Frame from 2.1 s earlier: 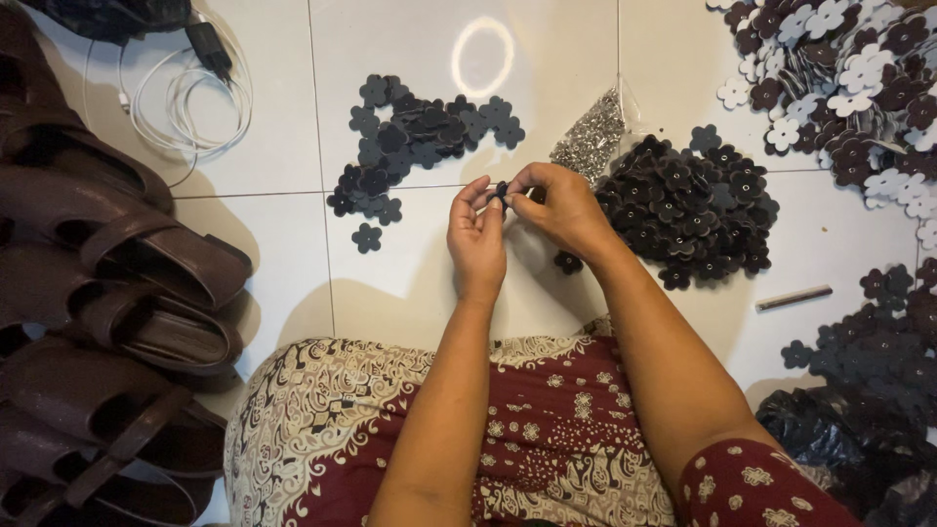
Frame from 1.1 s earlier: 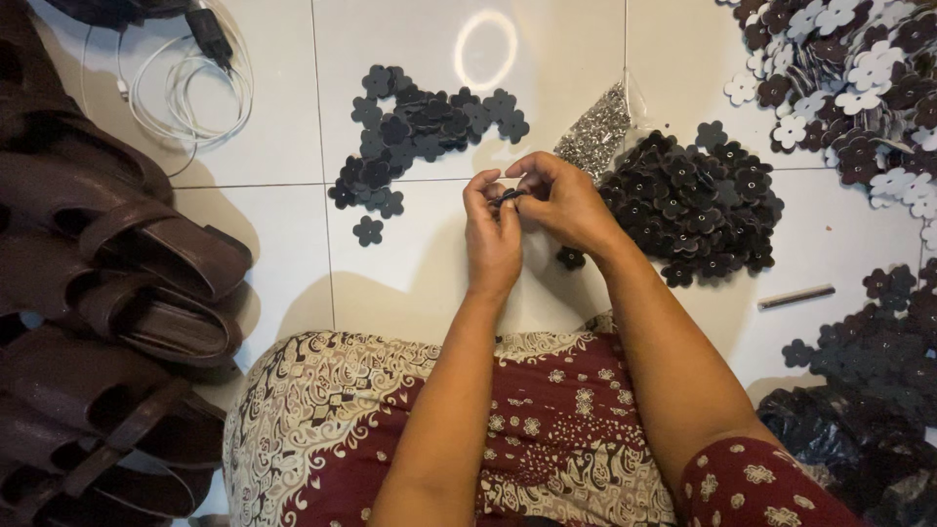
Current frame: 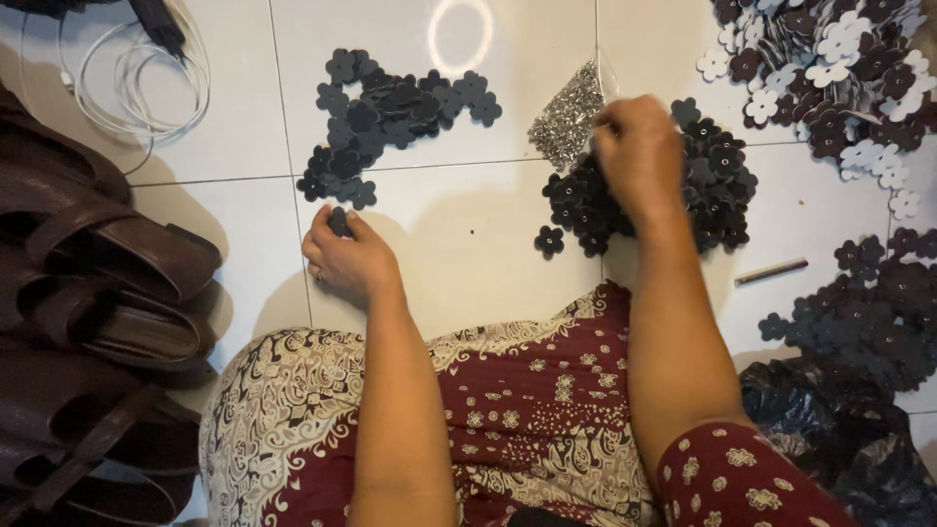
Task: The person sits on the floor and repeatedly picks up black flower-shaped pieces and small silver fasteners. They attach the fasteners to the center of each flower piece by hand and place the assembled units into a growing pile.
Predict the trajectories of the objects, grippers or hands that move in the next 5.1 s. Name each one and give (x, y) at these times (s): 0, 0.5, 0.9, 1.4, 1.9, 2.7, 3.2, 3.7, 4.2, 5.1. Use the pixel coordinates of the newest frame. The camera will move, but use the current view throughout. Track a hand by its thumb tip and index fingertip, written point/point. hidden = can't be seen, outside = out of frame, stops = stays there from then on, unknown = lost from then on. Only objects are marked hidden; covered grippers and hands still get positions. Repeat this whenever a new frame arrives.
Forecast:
black flower piece: (340, 222) (380, 213) (439, 196) (408, 193) (418, 190) (451, 184) (457, 183) (461, 179) (461, 177) (479, 181)
black flower piece: (360, 193) (373, 182) stops
left hand: (353, 218)/(324, 213) (392, 202)/(370, 191) (447, 195)/(441, 176) (407, 203)/(398, 183) (431, 199)/(410, 178) (429, 183)/(444, 172) (453, 191)/(452, 177) (462, 190)/(457, 168) (465, 188)/(458, 166) (475, 190)/(461, 161)
right hand: (599, 130)/(601, 121) (550, 151)/(542, 137) (532, 160)/(532, 149) (488, 181)/(489, 169) (473, 195)/(470, 191) (471, 200)/(470, 188) (482, 188)/(479, 177) (481, 188)/(472, 181) (478, 187)/(472, 180) (482, 191)/(482, 170)

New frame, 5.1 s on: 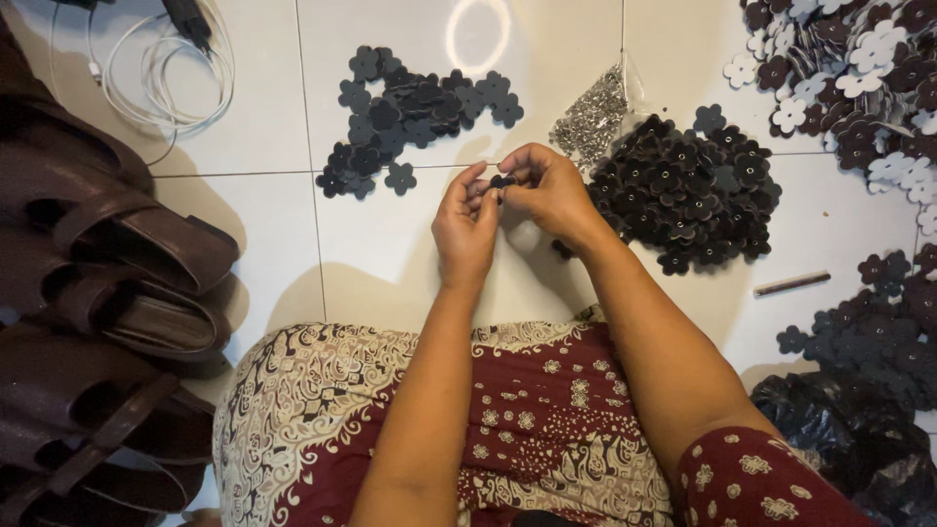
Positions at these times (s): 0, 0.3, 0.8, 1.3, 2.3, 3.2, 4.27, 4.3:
black flower piece: (400, 179) (400, 179) (400, 179) (400, 179) (404, 168) (502, 173) stops
left hand: (496, 192)/(483, 162) (492, 200)/(471, 160) (508, 208)/(515, 161) (466, 197)/(462, 182) (418, 180)/(408, 168) (485, 178)/(497, 173) (494, 183)/(497, 169) (495, 183)/(497, 169)
right hand: (503, 192)/(503, 172) (502, 198)/(498, 177) (518, 194)/(515, 167) (585, 188)/(589, 172) (525, 225)/(526, 217) (509, 180)/(510, 173) stops

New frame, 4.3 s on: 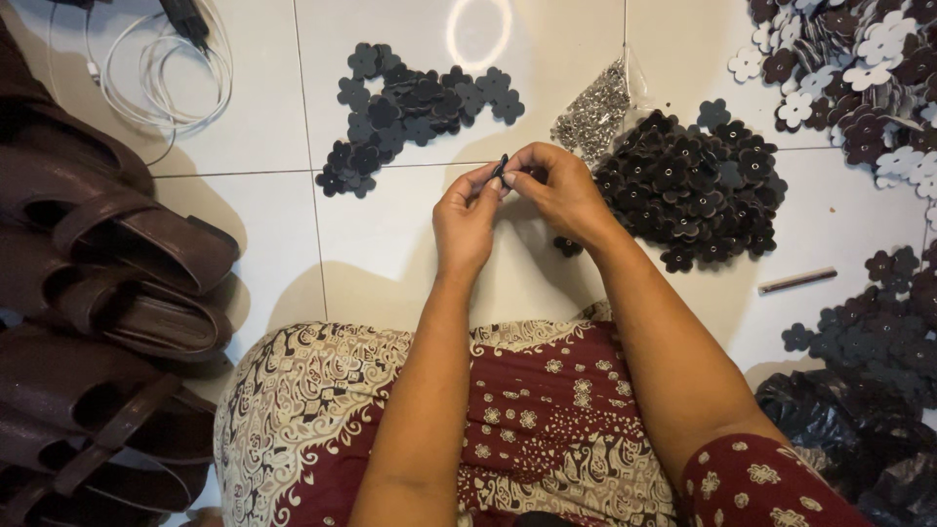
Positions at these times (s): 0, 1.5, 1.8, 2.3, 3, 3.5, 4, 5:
black flower piece: (498, 168) (526, 186) hidden hidden hidden hidden hidden hidden
small pile of plain black flower pieces: (408, 110) (408, 110) (408, 110) (408, 110) (380, 123) (368, 130) stops
left hand: (495, 182)/(498, 167) (511, 198)/(503, 158) (501, 192)/(482, 159) (493, 182)/(469, 144) (490, 193)/(484, 186) (486, 184)/(482, 174) (489, 189)/(482, 174) (503, 186)/(496, 153)
right hand: (510, 177)/(510, 173) (521, 195)/(519, 169) (584, 174)/(581, 158) (528, 145)/(533, 119) (429, 112)/(413, 78) (521, 163)/(524, 154) (488, 157)/(494, 151) (596, 128)/(600, 121)

